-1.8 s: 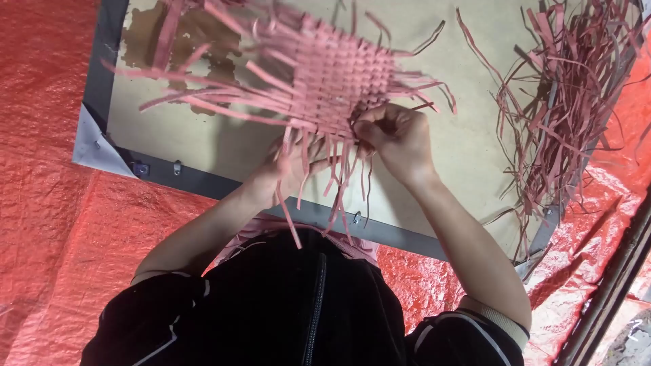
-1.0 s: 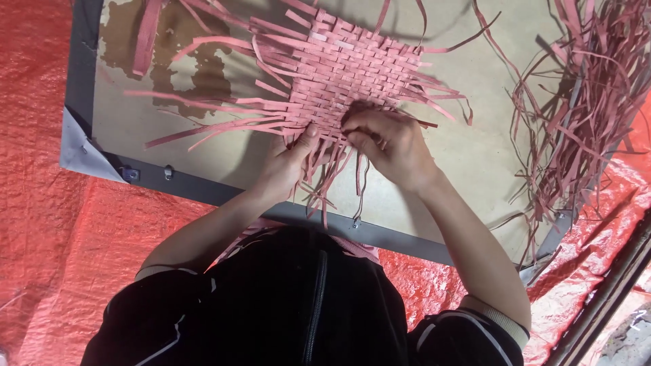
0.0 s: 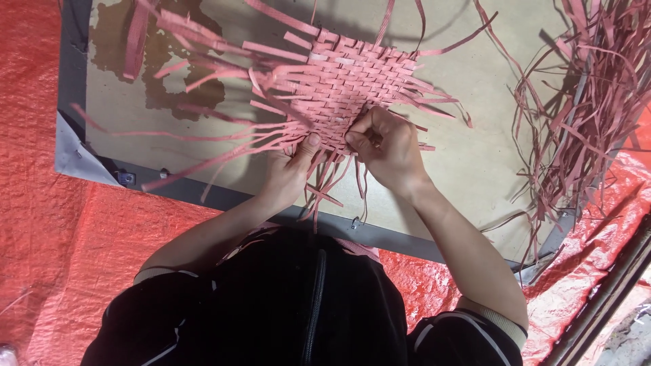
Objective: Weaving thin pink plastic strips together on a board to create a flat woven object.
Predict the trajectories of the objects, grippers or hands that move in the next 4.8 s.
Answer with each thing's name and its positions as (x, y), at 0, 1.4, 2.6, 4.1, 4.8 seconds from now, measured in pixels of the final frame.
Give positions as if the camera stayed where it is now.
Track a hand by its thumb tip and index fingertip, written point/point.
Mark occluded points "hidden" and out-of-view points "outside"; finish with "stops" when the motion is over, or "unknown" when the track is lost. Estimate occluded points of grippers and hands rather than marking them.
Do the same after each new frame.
pink woven strip mat: (346, 93) (341, 94) (339, 83) (333, 78) (336, 83)
left hand: (309, 133)/(308, 114) (307, 133)/(305, 118) (308, 125)/(307, 113) (308, 130)/(309, 125) (326, 135)/(333, 129)
right hand: (352, 135)/(352, 136) (349, 132)/(347, 133) (368, 133)/(364, 133) (359, 127)/(352, 121) (374, 129)/(371, 123)

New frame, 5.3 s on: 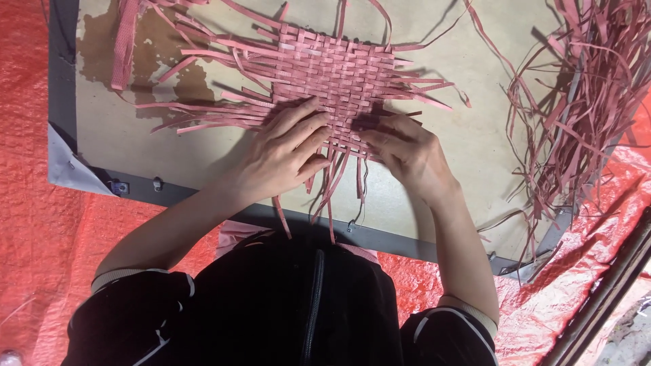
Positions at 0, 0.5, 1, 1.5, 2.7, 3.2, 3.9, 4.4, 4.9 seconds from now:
left hand: (333, 160)/(329, 132) (329, 158)/(323, 132) (335, 159)/(326, 134) (330, 160)/(330, 126) (334, 164)/(331, 132) (334, 164)/(330, 132) (328, 166)/(330, 130) (335, 162)/(341, 127) (335, 165)/(338, 126)
right hand: (371, 133)/(362, 131) (368, 136)/(362, 133) (363, 133)/(363, 135) (374, 143)/(367, 136) (371, 164)/(373, 143) (359, 159)/(370, 142) (368, 154)/(370, 134) (370, 160)/(371, 126) (378, 146)/(379, 138)

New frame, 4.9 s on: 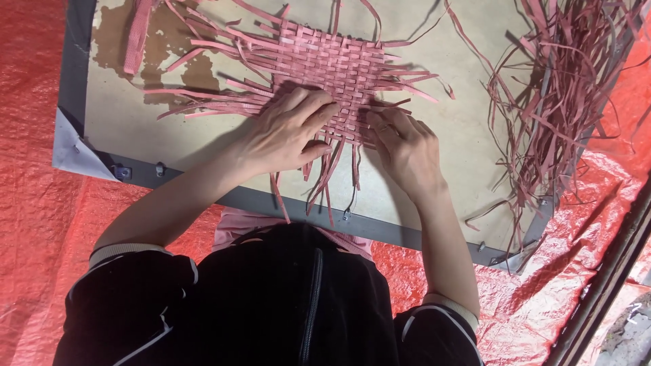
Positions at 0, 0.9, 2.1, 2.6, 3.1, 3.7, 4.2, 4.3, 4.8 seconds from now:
left hand: (330, 148)/(333, 110) (344, 105)/(340, 102) (329, 113)/(333, 115) (326, 114)/(331, 114) (329, 115)/(337, 108) (333, 117)/(344, 105) stops
right hand: (370, 130)/(371, 122) (373, 110)/(376, 109) (352, 118)/(364, 127) (340, 143)/(357, 120) (366, 119)/(370, 109) (341, 138)/(367, 100) (373, 112)/(370, 100) (374, 111)/(369, 102) (375, 108)/(374, 104)

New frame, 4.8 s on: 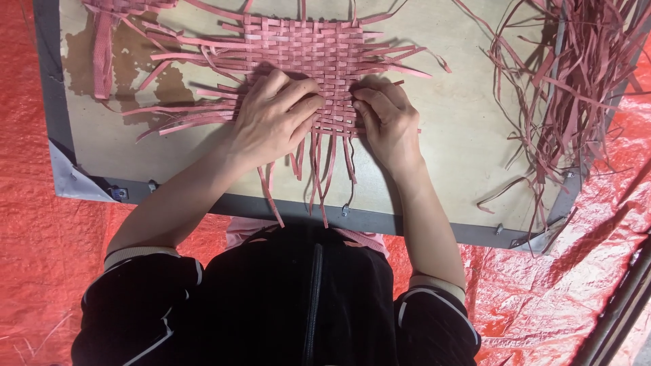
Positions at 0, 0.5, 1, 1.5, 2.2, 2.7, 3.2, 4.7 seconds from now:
pink woven strip mat: (302, 75) (305, 77) (306, 76) (303, 75) (299, 79) (292, 81) (287, 81) (297, 76)
left hand: (315, 110)/(320, 103) (311, 114)/(331, 101) (313, 116)/(333, 101) (318, 109)/(325, 94) (268, 91)/(293, 69) (221, 114)/(227, 103) (196, 115)/(199, 109) (213, 122)/(222, 121)
right hand: (355, 97)/(354, 93) (362, 99)/(357, 96) (370, 93)/(364, 98) (364, 97)/(362, 88) (352, 100)/(352, 94) (297, 158)/(295, 145) (304, 165)/(305, 152) (242, 187)/(257, 134)

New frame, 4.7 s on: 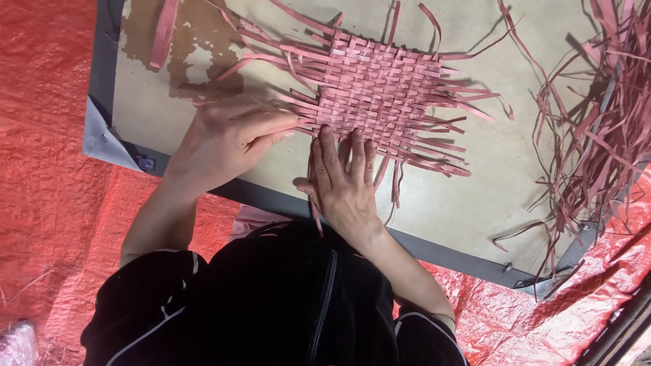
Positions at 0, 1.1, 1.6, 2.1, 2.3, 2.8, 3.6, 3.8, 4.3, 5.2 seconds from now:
left hand: (289, 124)/(300, 124) (322, 119)/(322, 123) (315, 120)/(320, 124) (328, 122)/(326, 126) (334, 125)/(330, 128) (326, 120)/(324, 122) (327, 126)/(322, 117) (321, 122)/(319, 123) (327, 126)/(312, 131) (347, 146)/(353, 123)
right hand: (292, 187)/(316, 139) (294, 184)/(315, 140) (295, 184)/(315, 141) (296, 181)/(314, 143) (295, 182)/(315, 144) (293, 201)/(310, 157) (252, 177)/(243, 150) (361, 137)/(364, 124) (376, 129)/(373, 127) (375, 154)/(377, 149)

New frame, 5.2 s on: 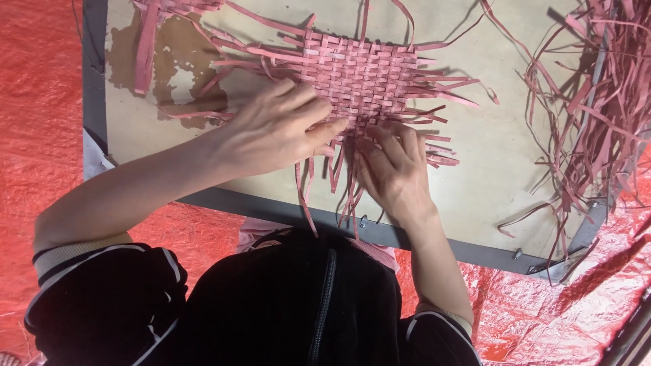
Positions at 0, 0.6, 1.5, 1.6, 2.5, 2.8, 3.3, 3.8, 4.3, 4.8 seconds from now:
pink woven strip mat: (356, 91) (371, 103) (505, 70) (517, 70) (385, 100) (383, 100) (385, 97) (382, 94) (386, 93) (376, 104)
left hand: (328, 146)/(331, 122) (348, 47)/(328, 46) unknown
right hand: (356, 150)/(358, 145) (415, 78)/(413, 81) (587, 82)/(603, 61) (593, 58)/(603, 111) (382, 168)/(384, 162) (379, 174)/(380, 165) (379, 171)/(377, 169) (388, 142)/(397, 137) (377, 150)/(381, 150) (401, 162)/(400, 156)

